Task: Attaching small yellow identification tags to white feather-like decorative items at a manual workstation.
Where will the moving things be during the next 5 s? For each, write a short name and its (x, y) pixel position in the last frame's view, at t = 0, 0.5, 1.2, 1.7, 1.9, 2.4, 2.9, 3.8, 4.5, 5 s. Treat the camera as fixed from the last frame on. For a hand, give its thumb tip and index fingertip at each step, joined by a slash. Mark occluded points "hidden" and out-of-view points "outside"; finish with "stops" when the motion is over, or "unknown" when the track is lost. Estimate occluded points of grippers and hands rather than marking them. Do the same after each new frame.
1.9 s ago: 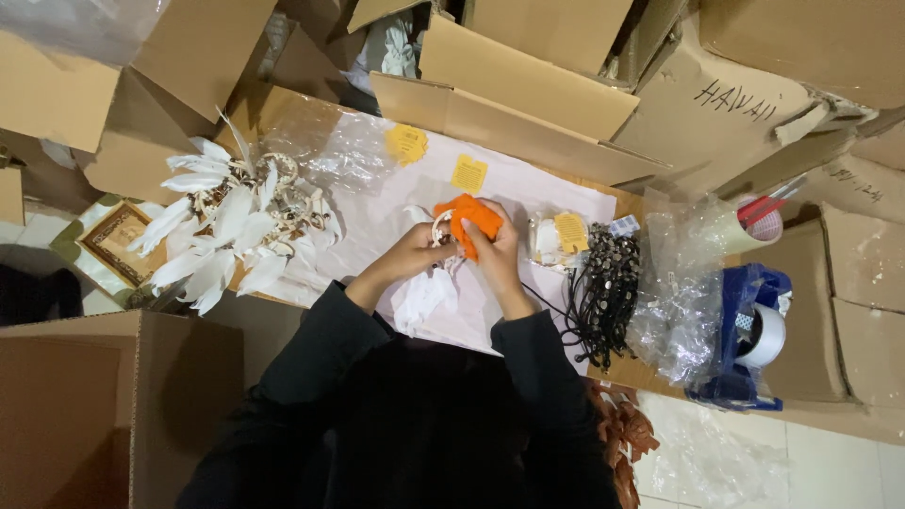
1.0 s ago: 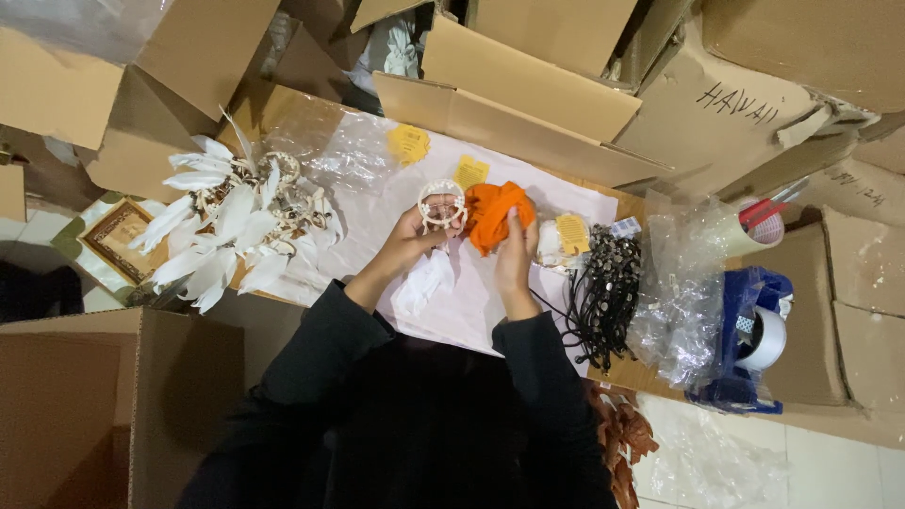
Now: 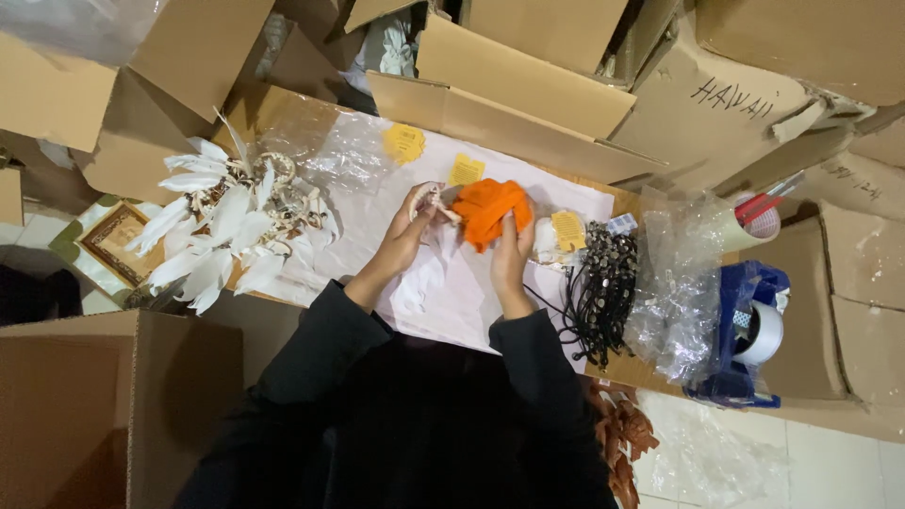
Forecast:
small white feathered dreamcatcher: (423, 230) (442, 240) (451, 238) (448, 237) (444, 242) (445, 243) (446, 243) (455, 246) (444, 254) (444, 246)
orange cloth: (489, 211) (473, 219) (506, 211) (496, 214) (480, 226) (480, 232) (481, 229) (489, 223) (463, 232) (466, 231)
left hand: (431, 206)/(439, 182) (460, 247)/(458, 208) (448, 222)/(441, 216) (444, 218)/(440, 203) (454, 233)/(450, 217) (458, 229)/(457, 230) (459, 231)/(460, 234) (457, 227)/(459, 230) (448, 220)/(456, 232) (444, 222)/(450, 191)
right hand: (510, 207)/(520, 191) (471, 212)/(482, 188) (525, 203)/(541, 196) (509, 210)/(511, 193) (482, 216)/(483, 206) (478, 220)/(481, 213) (481, 218)/(496, 200) (510, 203)/(507, 196) (466, 217)/(463, 208) (451, 220)/(457, 204)

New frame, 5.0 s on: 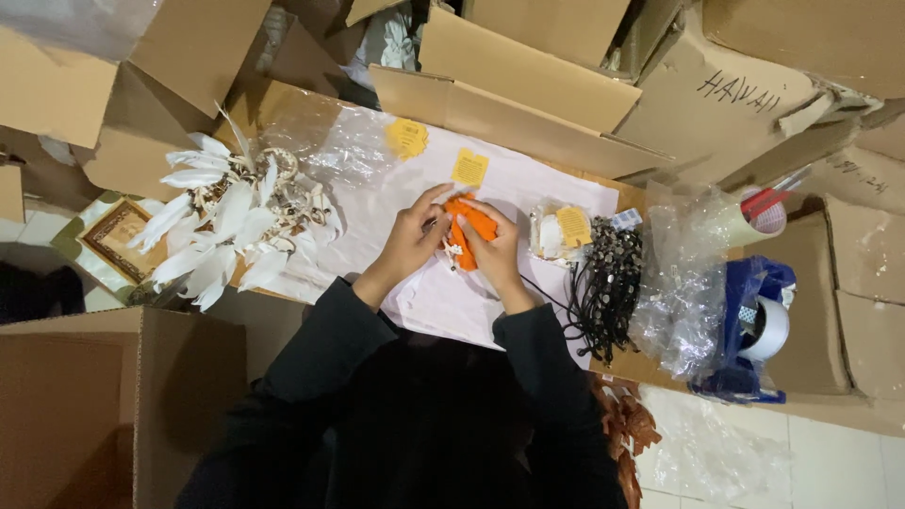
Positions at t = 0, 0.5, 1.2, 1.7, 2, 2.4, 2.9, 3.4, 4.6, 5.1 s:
orange cloth: (470, 228) (493, 221) (471, 226) (476, 226) (477, 230) (466, 233) (488, 222) stops
left hand: (447, 219)/(453, 187) (439, 205)/(443, 195) (440, 205)/(444, 200) (437, 202)/(438, 199) (447, 211)/(446, 201) (438, 203)/(434, 195) (437, 202)/(448, 201) (455, 217)/(457, 216) (461, 228)/(464, 225) (463, 226)/(466, 223)
right hand: (454, 217)/(460, 201) (509, 198)/(505, 196) (473, 207)/(482, 187) (486, 213)/(496, 195) (486, 209)/(484, 204) (473, 213)/(475, 201) (511, 197)/(504, 187) (487, 213)/(481, 209) (510, 194)/(496, 202) (509, 198)/(499, 206)

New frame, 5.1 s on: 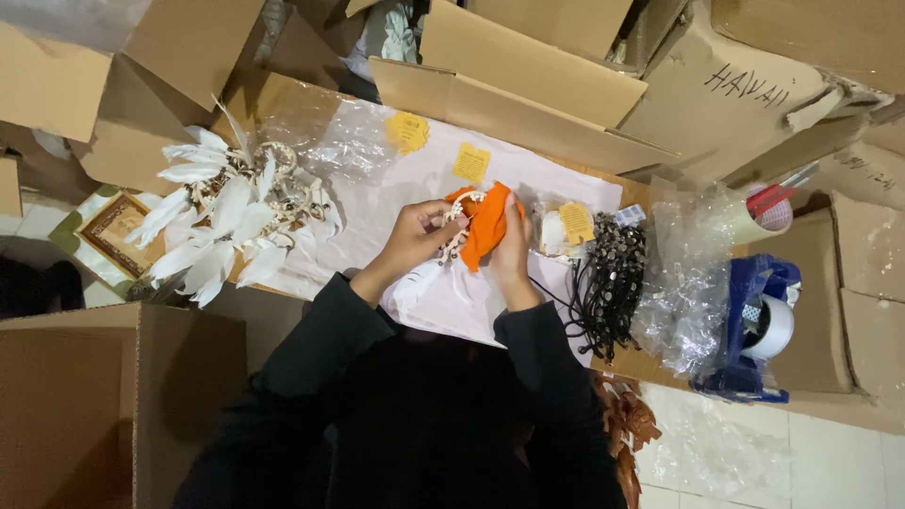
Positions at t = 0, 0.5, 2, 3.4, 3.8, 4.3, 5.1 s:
small white feathered dreamcatcher: (451, 238) (450, 237) (458, 231) (450, 242) (462, 230) (450, 221) (437, 221)
left hand: (464, 222)/(467, 219) (463, 226)/(467, 213) (462, 224)/(460, 218) (462, 229)/(462, 222) (456, 218)/(459, 209) (457, 209)/(445, 180) (427, 185)/(455, 190)
right hand: (511, 194)/(500, 202) (469, 202)/(480, 196) (517, 192)/(508, 193) (466, 211)/(461, 189) (536, 196)/(537, 182) (489, 203)/(476, 212) (526, 198)/(525, 183)

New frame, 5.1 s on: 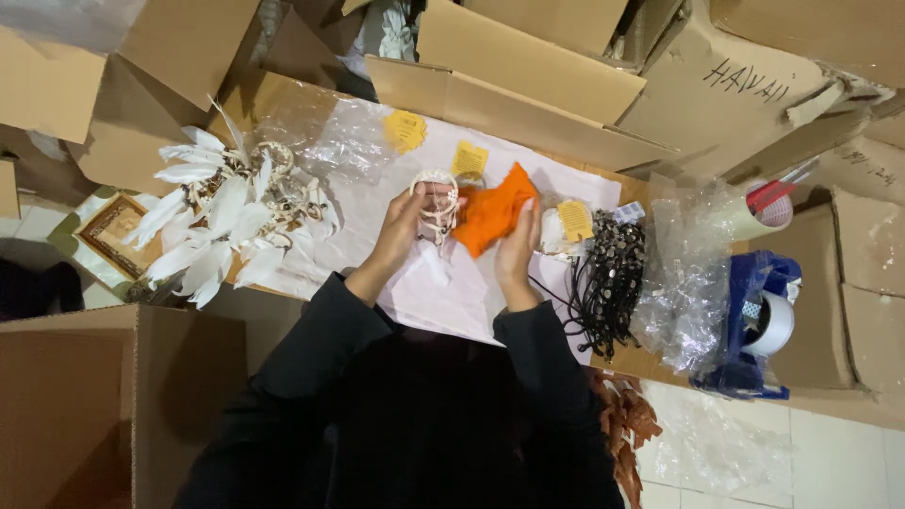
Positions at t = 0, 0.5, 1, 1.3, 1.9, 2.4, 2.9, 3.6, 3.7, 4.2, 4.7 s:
small white feathered dreamcatcher: (434, 219) (446, 221) (445, 222) (456, 224) (412, 195) (438, 210) (450, 211) (454, 233) stops
orange cloth: (493, 209) (470, 218) (468, 220) (478, 224) (493, 206) (459, 199) (484, 216) (474, 204) stops
left hand: (424, 183)/(452, 188) (440, 204)/(461, 195) (435, 197)/(460, 184) (447, 203)/(470, 196) (379, 174)/(395, 144) (402, 189)/(448, 168) (430, 186)/(443, 187) (455, 211)/(464, 204) (460, 222)/(469, 198) (464, 232)/(473, 208) (463, 231)/(476, 203)
right hand: (524, 194)/(523, 180) (472, 203)/(473, 188) (466, 200)/(463, 186) (498, 189)/(483, 190) (529, 199)/(530, 179) (450, 216)/(446, 195) (490, 199)/(487, 190) (464, 210)/(460, 190) stops

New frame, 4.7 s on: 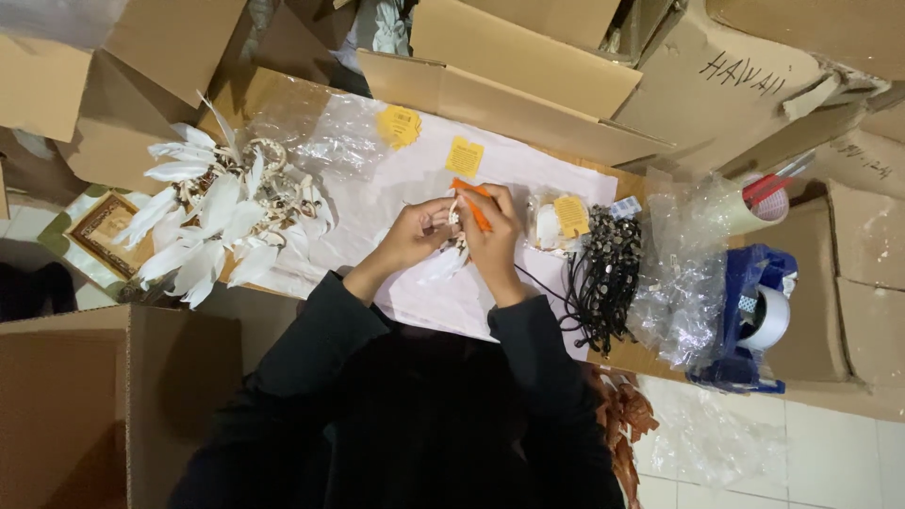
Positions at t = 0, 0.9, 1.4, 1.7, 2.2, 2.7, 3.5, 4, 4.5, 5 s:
small white feathered dreamcatcher: (454, 235) (453, 220) (447, 214) (440, 222) (446, 224) (444, 223) (439, 215) (446, 215) stops
orange cloth: (474, 202) (473, 204) (483, 203) (476, 206) (477, 204) (470, 213) (463, 218) (475, 211) (468, 214) (474, 220)
left hand: (459, 229)/(472, 201) (451, 211)/(461, 188) (434, 197)/(441, 183) (450, 211)/(460, 198) (451, 211)/(463, 201) (438, 198)/(447, 189) (432, 187)/(432, 172) (444, 200)/(447, 197) (449, 205)/(448, 199) (455, 209)/(455, 207)
right hand: (462, 201)/(460, 191) (473, 199)/(467, 174) (497, 196)/(504, 176) (452, 207)/(448, 187) (464, 199)/(462, 189) (472, 198)/(476, 180) (470, 197)/(477, 180) (480, 194)/(504, 174) (468, 201)/(488, 182) (483, 195)/(492, 185)

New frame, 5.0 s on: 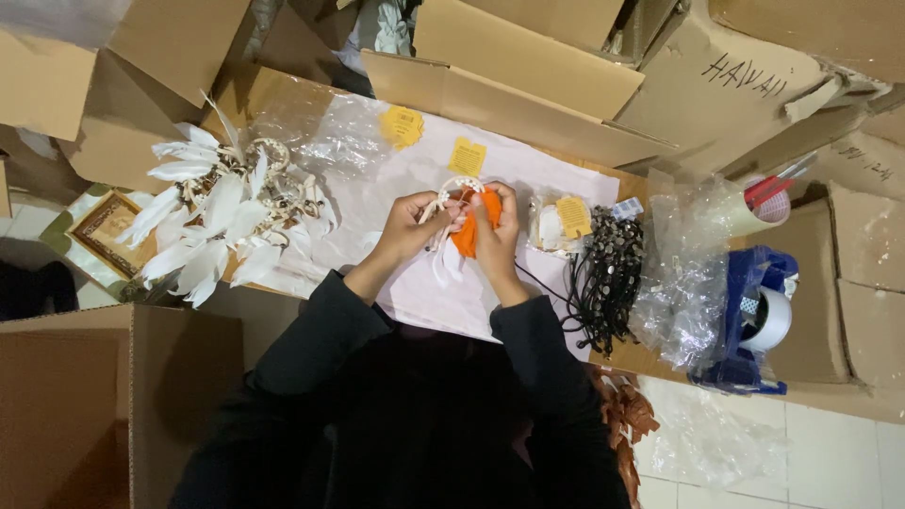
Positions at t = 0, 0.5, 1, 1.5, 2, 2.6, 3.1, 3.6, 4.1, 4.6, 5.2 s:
orange cloth: (477, 221) (481, 218) (473, 220) (498, 214) (483, 210) (485, 219) (483, 219) (489, 220) (488, 220) (483, 216) (484, 226)
left hand: (458, 209)/(458, 208) (452, 195)/(459, 197) (452, 201)/(456, 202) (453, 206)/(459, 207) (466, 228)/(469, 230) (457, 215)/(465, 212) (460, 216)/(467, 215) (455, 211)/(463, 210) (460, 213)/(467, 212) (464, 222)/(471, 225) (449, 208)/(454, 199)
right hand: (486, 196)/(495, 186) (496, 208)/(499, 194) (466, 198)/(464, 205) (518, 191)/(511, 188) (499, 187)/(488, 198) (503, 186)/(489, 204) (485, 192)/(476, 208) (489, 196)/(483, 193) (501, 189)/(487, 205) (478, 198)/(473, 214) (483, 197)/(483, 214)

